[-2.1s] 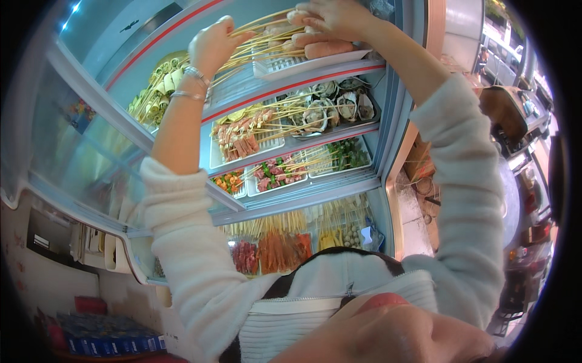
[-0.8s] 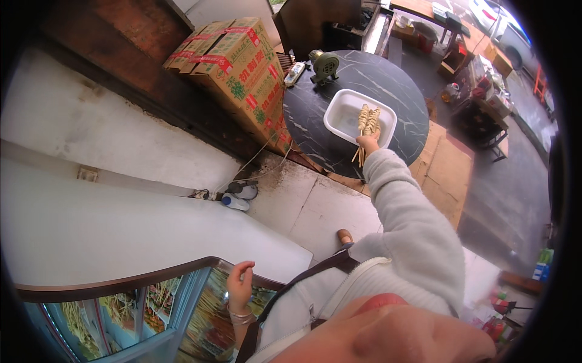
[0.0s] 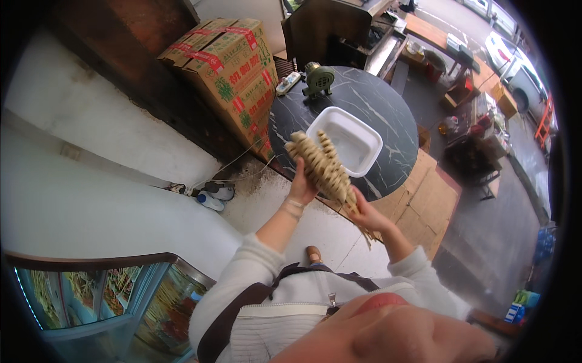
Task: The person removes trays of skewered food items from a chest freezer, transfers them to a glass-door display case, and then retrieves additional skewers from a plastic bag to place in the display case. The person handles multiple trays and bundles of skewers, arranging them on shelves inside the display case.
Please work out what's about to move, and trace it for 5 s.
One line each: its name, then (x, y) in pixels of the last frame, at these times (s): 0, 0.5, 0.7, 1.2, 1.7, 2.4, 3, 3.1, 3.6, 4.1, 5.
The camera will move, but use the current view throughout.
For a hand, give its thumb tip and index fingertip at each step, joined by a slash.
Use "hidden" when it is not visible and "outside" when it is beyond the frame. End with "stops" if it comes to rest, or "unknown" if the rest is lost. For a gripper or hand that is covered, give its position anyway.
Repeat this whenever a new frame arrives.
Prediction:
bunch of spiral gluten skewers: (326, 170) (175, 308) (121, 306) (33, 248) (22, 234) (34, 185) (18, 253) stops
bunch of pink sausage skewers: hidden hidden (37, 268) (38, 249) (41, 249) (42, 274) (41, 297) stops
left hand: (300, 159)/(320, 153) (184, 290)/(176, 267) (117, 304)/(111, 284) (35, 251)/(22, 240) (48, 253)/(30, 238) (41, 266)/(24, 256) (194, 347)/(195, 344) (191, 352)/(190, 349) (212, 357)/(212, 355) (187, 341)/(188, 339) (184, 334)/(185, 332)
right hand: (349, 214)/(348, 184) (248, 296)/(207, 298) (176, 321)/(134, 321) unknown

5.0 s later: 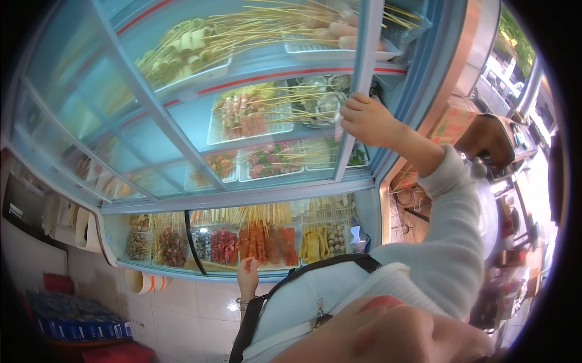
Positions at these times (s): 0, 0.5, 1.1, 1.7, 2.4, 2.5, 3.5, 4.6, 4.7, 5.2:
sliding glass display door: (259, 95) (253, 142) (179, 177) hidden hidden hidden hidden hidden hidden hidden
yellowish thin plastic bag: hidden hidden hidden hidden hidden hidden (79, 216) (63, 211) (62, 210) (72, 214)
left hand: (255, 262)/(255, 261) (271, 310)/(270, 313) (198, 351)/(201, 351) (185, 359)/(190, 361) (99, 323)/(101, 324) (98, 320)/(100, 321) (66, 274)/(67, 274) (59, 221)/(62, 220) (59, 218)/(62, 216) (74, 222)/(74, 216)
right hand: (353, 128)/(352, 123) (388, 106)/(388, 103) (171, 258)/(164, 253) (103, 272)/(102, 270) (79, 255)/(79, 253) (78, 253)/(79, 251) (79, 204)/(79, 205) (61, 224)/(63, 223) (60, 227)/(62, 225) (68, 228)/(73, 230)

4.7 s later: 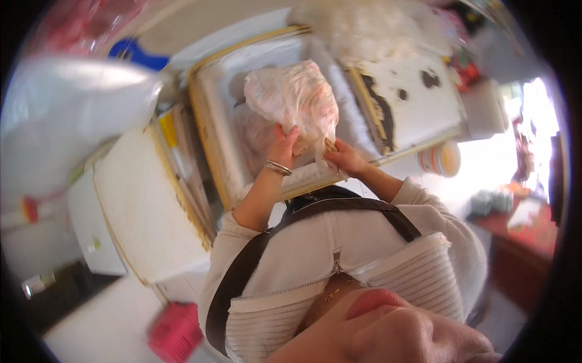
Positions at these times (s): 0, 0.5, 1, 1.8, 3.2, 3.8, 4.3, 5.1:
yellowish thin plastic bag: (293, 98) (375, 92) (384, 82) (374, 83) (420, 81) (392, 76) (439, 95) (371, 62)
bunch of meat and green pepper skewers: (305, 104) (382, 100) (389, 99) (395, 98) (415, 69) (422, 86) (426, 92) (430, 109)
left hand: (292, 131)/(287, 121) (359, 114)/(352, 102) (383, 104)/(378, 93) (337, 65)/(331, 67) (399, 36)/(401, 29) (367, 8)/(360, 9) (426, 36)/(426, 31) (328, 5)/(327, 13)
right hand: (324, 155)/(318, 146) (388, 129)/(386, 131) (421, 88)/(424, 89) (392, 117)/(394, 124) (417, 117)/(417, 108) (441, 127)/(441, 117) (449, 127)/(449, 118) (445, 141)/(448, 138)

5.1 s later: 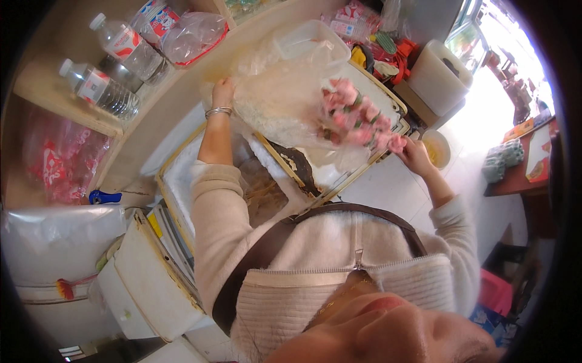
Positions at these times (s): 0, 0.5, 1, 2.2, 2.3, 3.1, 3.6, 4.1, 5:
yellowish thin plastic bag: (286, 104) (310, 129) (300, 119) (273, 87) (269, 91) (252, 85) stops
bunch of meat and green pepper skewers: (359, 120) (356, 101) (362, 106) (314, 45) (307, 41) hidden hidden (324, 37) (324, 37)
clear thin plastic bag: hidden hidden hidden hidden hidden (225, 201) (223, 203) (225, 178) (234, 193)
bunch of red and white meat skewers: hidden hidden hidden hidden hidden (233, 199) (232, 205) (239, 167) (254, 170)
left hand: (228, 73)/(233, 79) (300, 107)/(296, 76) (286, 112)/(288, 110) (267, 101)/(267, 91) (255, 99)/(251, 82) (254, 215)/(256, 210) (214, 221)/(217, 219) (205, 189)/(203, 188) (205, 165)/(203, 155)
right hand: (391, 145)/(394, 139) (382, 143)/(386, 140) (398, 145)/(398, 144) (328, 59)/(334, 66) (317, 51)/(322, 57) (253, 181)/(255, 178) (262, 195)/(262, 189) (280, 172)/(281, 167) (303, 136)/(298, 134)

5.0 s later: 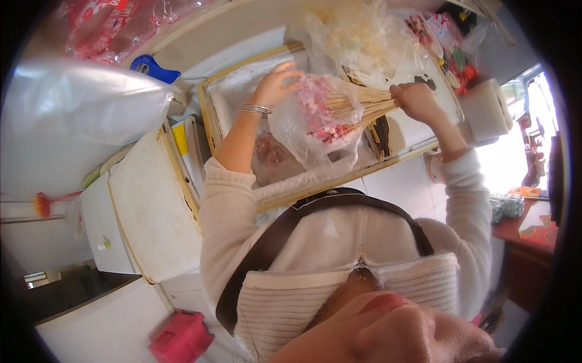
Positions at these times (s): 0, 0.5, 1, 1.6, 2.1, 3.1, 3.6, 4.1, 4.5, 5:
clear thin plastic bag: (314, 123) (324, 134) (299, 106) (381, 83) (413, 92) hidden hidden hidden hidden hidden
bunch of red and white meat skewers: (341, 109) (349, 124) (368, 107) (460, 101) (485, 165) (521, 160) (514, 133) (519, 129) (521, 111) (521, 95)
sliding glass display door: hidden hidden hidden hidden hidden (533, 100) (533, 100) (508, 55) (497, 37) (516, 61)
left hand: (294, 82)/(294, 72) (308, 98)/(311, 98) (273, 76)/(272, 82) (384, 78)/(382, 73) (434, 80)/(424, 65) (519, 167)/(518, 170) (509, 120)/(506, 115) (495, 63)/(487, 62) (494, 62)/(486, 63) (499, 71)/(496, 62)
right hand: (402, 100)/(399, 95) (407, 112)/(405, 108) (431, 109)/(429, 101) (436, 147)/(442, 143) (478, 188)/(473, 186) (518, 178)/(517, 172) (510, 151)/(510, 149) (516, 140)/(516, 140) (519, 122)/(519, 122) (519, 108)/(520, 106)

